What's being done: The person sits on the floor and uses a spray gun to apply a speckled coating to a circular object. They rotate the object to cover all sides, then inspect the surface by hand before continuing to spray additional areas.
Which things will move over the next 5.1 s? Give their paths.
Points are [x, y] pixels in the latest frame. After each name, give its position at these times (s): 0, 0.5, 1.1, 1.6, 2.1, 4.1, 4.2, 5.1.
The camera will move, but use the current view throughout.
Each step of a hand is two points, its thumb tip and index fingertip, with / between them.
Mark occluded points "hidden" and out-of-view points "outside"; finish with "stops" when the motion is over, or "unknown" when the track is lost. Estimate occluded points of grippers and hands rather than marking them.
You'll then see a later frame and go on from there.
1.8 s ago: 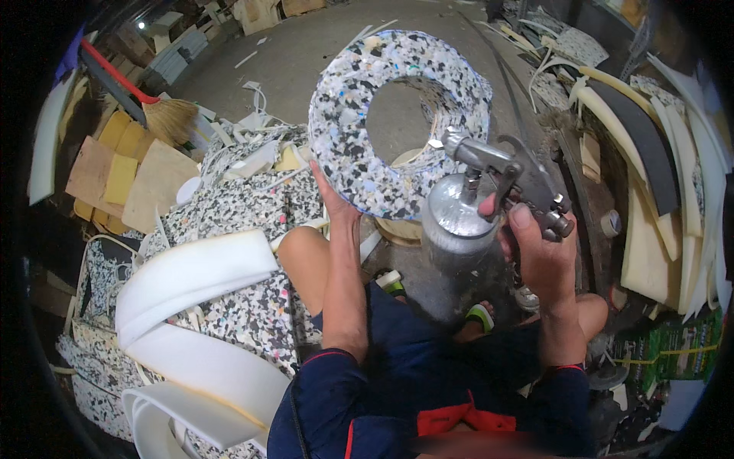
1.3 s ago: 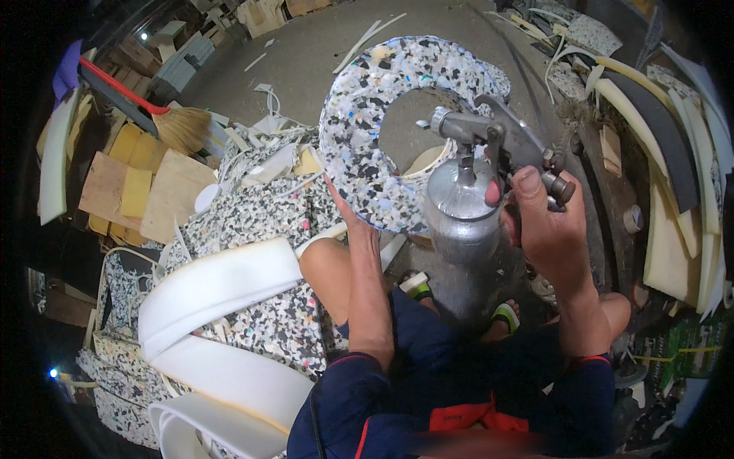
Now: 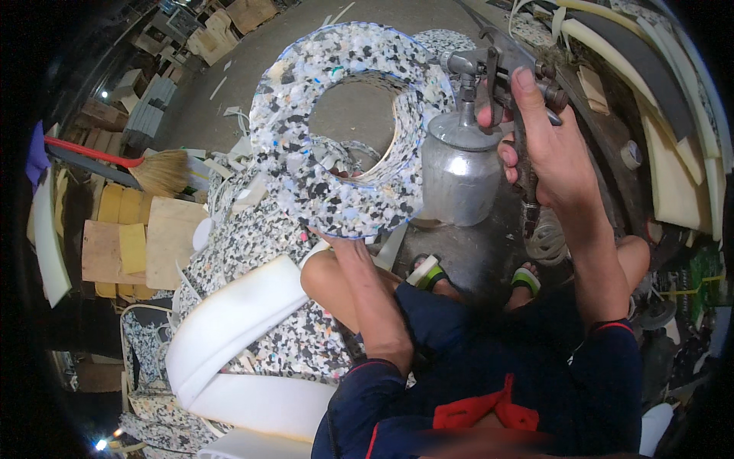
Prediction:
speckled foam ring: [351, 130] [359, 130] [371, 130] [378, 137] [380, 133] [369, 137] [369, 136] [387, 136]
metal spray gun with canister: [476, 119] [446, 153] [458, 158] [437, 170] [466, 173] [583, 161] [583, 165] [585, 101]
left hand: [297, 204]/[313, 172] [302, 199]/[311, 169] [299, 198]/[313, 166] [296, 192]/[313, 161] [300, 192]/[317, 162] [311, 196]/[323, 177] stops
right hand: [514, 68]/[485, 94] [492, 126]/[467, 142] [495, 149]/[482, 158] [490, 152]/[474, 160] [530, 145]/[498, 156] [602, 157]/[592, 147] [601, 162]/[591, 146] [605, 97]/[599, 106]

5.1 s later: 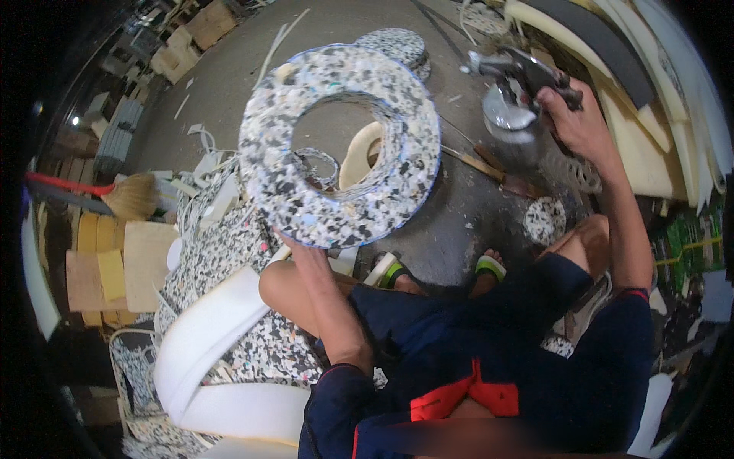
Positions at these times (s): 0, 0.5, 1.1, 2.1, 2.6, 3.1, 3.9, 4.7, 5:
speckled foam ring: [339, 145] [338, 140] [344, 150] [339, 150] [294, 143] [276, 149] [291, 140] [287, 141] [293, 139]
metal spray gun with canister: [514, 94] [444, 147] [404, 216] [421, 211] [406, 237] [436, 233] [462, 173] [473, 185] [477, 170]
left hand: [273, 205]/[280, 187] [265, 197]/[280, 166] [272, 195]/[291, 166] [265, 203]/[280, 172] [246, 219]/[254, 172] [234, 231]/[242, 184] [237, 225]/[250, 184] stops
right hand: [531, 88]/[530, 97] [481, 132]/[487, 148] [436, 231]/[433, 194] [455, 211]/[449, 211] [446, 225]/[434, 241] [475, 229]/[453, 223] [484, 165]/[480, 186] [496, 175]/[495, 195] [501, 158]/[495, 178]

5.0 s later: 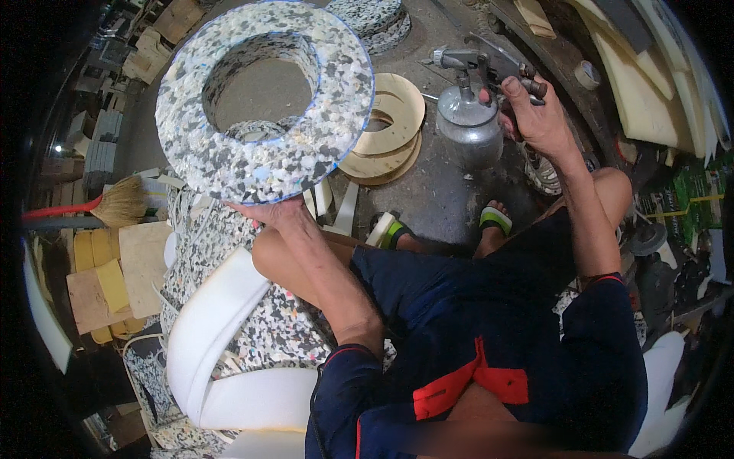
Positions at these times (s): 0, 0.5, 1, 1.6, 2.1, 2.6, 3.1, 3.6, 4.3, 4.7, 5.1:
speckled foam ring: [265, 99] [277, 98] [291, 101] [351, 139] [368, 147] [378, 147] [295, 94] [289, 100] [284, 99] [275, 103] [274, 104]
metal spray gun with canister: [473, 94] [466, 123] [473, 103] [475, 130] [485, 135] [488, 136] [485, 138] [475, 118] [476, 121] [474, 148] [466, 147]
left hand: [217, 193]/[229, 151] [222, 188]/[233, 147] [240, 183]/[247, 148] [304, 192]/[320, 165] [293, 167]/[316, 154] [307, 155]/[327, 142] [224, 174]/[234, 136] [231, 180]/[231, 151] [230, 185]/[235, 147] [234, 189]/[232, 150] [240, 188]/[236, 151]
right hand: [498, 75]/[494, 104] [495, 108]/[496, 129] [497, 88]/[489, 107] [486, 123]/[488, 131] [497, 126]/[495, 138] [498, 129]/[494, 135] [516, 126]/[505, 144] [490, 102]/[489, 122] [496, 109]/[498, 129] [511, 138]/[493, 143] [511, 128]/[492, 146]

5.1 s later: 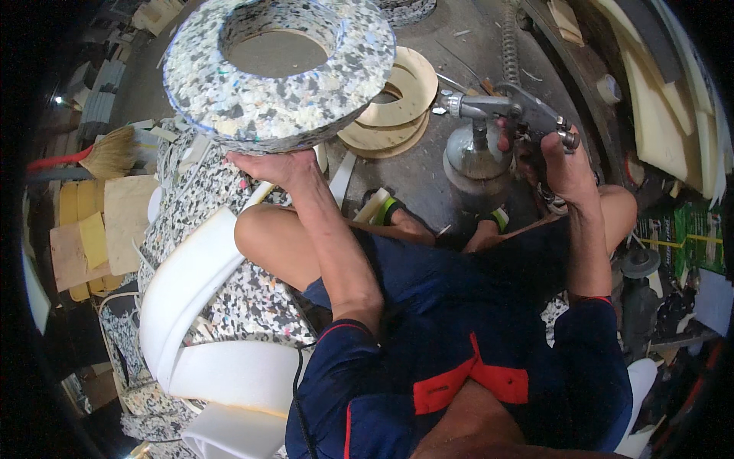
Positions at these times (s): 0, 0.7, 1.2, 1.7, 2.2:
speckled foam ring: [279, 57] [311, 51] [365, 62] [368, 78] [363, 87]
metal spray gun with canister: [486, 133] [486, 146] [556, 90] [561, 79] [566, 88]
left hand: [228, 145]/[231, 105] [250, 133]/[254, 94] [307, 103]/[321, 82] [323, 107]/[336, 100] [306, 119]/[316, 118]
right hand: [541, 124]/[513, 138] [545, 135]/[514, 141] [577, 100]/[572, 92] [570, 84]/[571, 80] [569, 107]/[578, 110]

